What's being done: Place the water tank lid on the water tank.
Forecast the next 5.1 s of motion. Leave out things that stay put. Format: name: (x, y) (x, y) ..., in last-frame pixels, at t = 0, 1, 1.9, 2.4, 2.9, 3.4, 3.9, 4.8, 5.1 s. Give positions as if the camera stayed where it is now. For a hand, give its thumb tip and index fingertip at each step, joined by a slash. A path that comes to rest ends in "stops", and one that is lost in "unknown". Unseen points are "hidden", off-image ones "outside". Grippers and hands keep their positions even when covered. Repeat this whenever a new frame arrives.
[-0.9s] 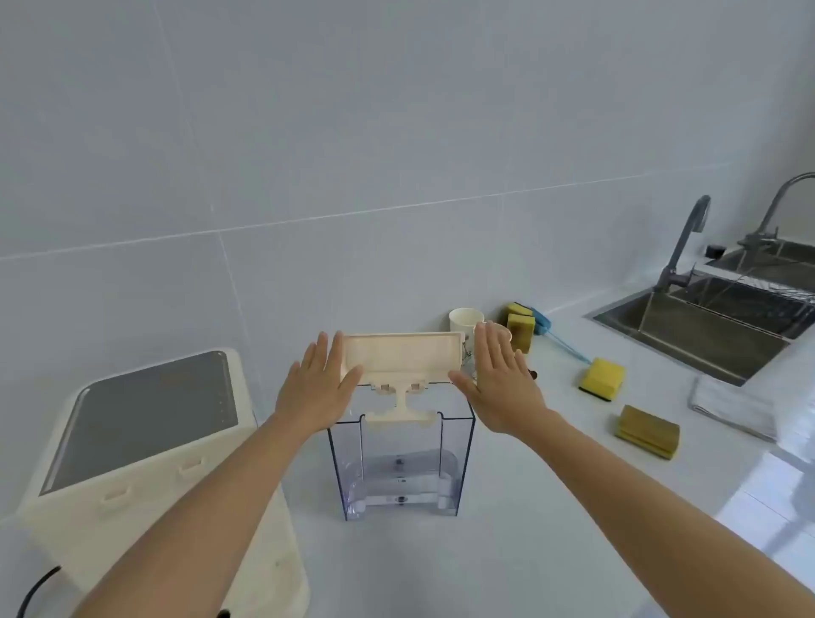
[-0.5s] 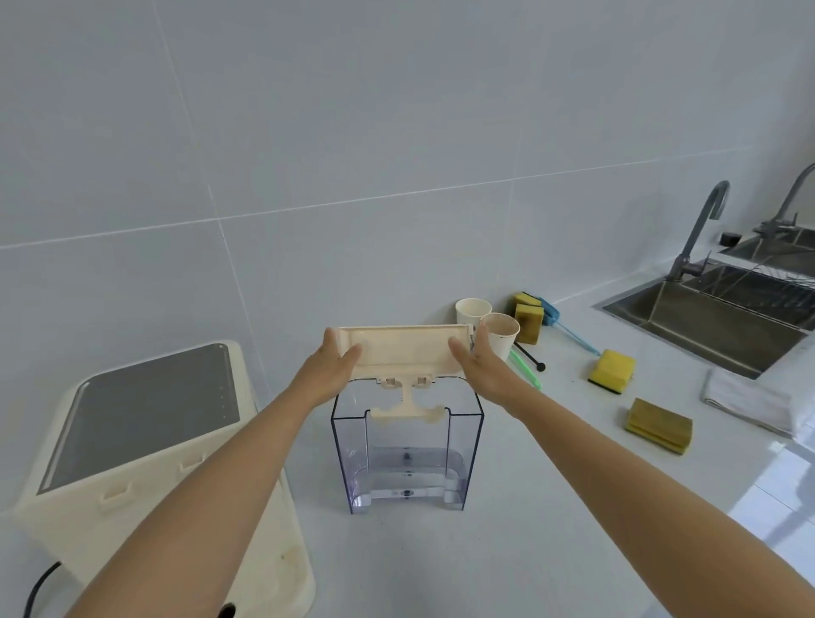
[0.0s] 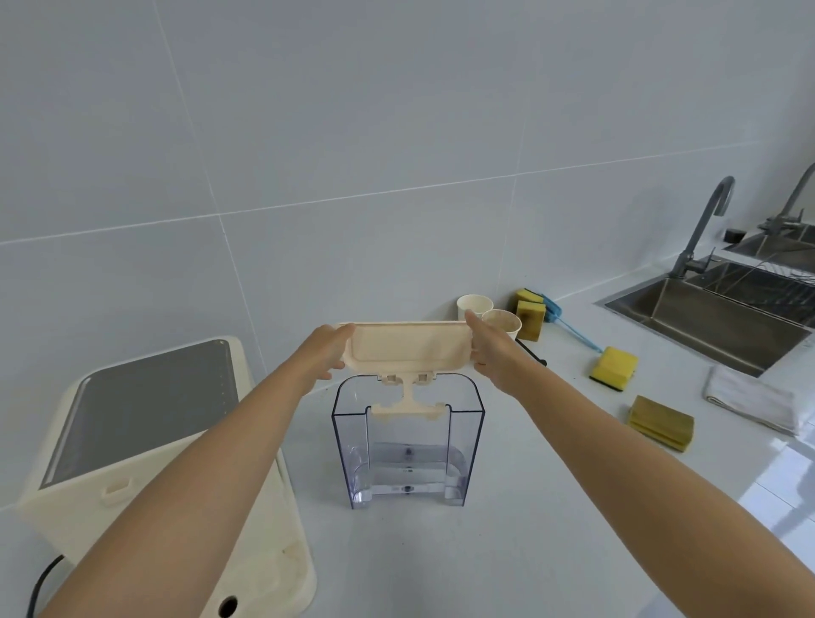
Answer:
cream water tank lid: (409, 348) (408, 393) (408, 392) (407, 398) (411, 420) (408, 424) (417, 417) (399, 414) (394, 412)
clear plastic water tank: (409, 445) (410, 463) (412, 457) (411, 468) (417, 498) (411, 511) (415, 526) (405, 487) (406, 481)
left hand: (353, 325)/(351, 336) (351, 420)/(330, 406) (366, 403)/(327, 418) (358, 400)/(318, 402) (370, 381)/(387, 389) (404, 380)/(386, 369) (453, 454)/(400, 395) (390, 458)/(364, 410) (363, 450)/(344, 400)
right hand: (463, 313)/(466, 327) (462, 402)/(469, 413) (443, 359)/(451, 354) (444, 389)/(450, 401) (430, 433)/(460, 453) (430, 385)/(450, 392) (369, 377)/(365, 373) (411, 375)/(414, 373) (429, 391)/(428, 382)

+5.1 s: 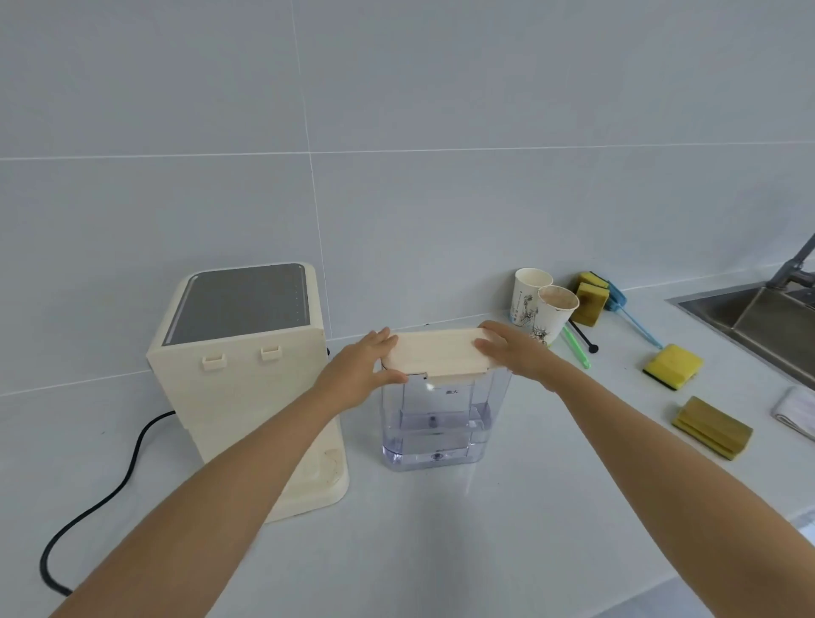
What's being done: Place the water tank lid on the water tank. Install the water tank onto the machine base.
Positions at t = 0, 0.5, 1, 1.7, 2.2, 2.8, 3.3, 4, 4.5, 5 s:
cream water tank lid: (438, 352) (444, 352) (452, 354) (448, 358) (370, 355) (192, 281) (222, 296) (237, 322) (245, 345) (249, 359)
clear plastic water tank: (438, 415) (442, 419) (443, 418) (441, 421) (378, 433) (215, 382) (238, 396) (249, 413) (256, 430) (258, 438)
left hand: (406, 376)/(395, 333) (404, 372)/(394, 322) (414, 416)/(387, 356) (415, 418)/(392, 365) (339, 448)/(316, 394) (159, 403)/(152, 338) (180, 406)/(168, 357) (200, 429)/(192, 366) (207, 444)/(191, 380) (212, 456)/(197, 395)
right hand: (473, 339)/(473, 333) (479, 349)/(498, 324) (470, 417)/(496, 373) (471, 432)/(493, 396) (405, 434)/(410, 385) (259, 378)/(265, 339) (274, 394)/(294, 349) (283, 413)/(305, 365) (288, 431)/(308, 378) (291, 442)/(309, 386)

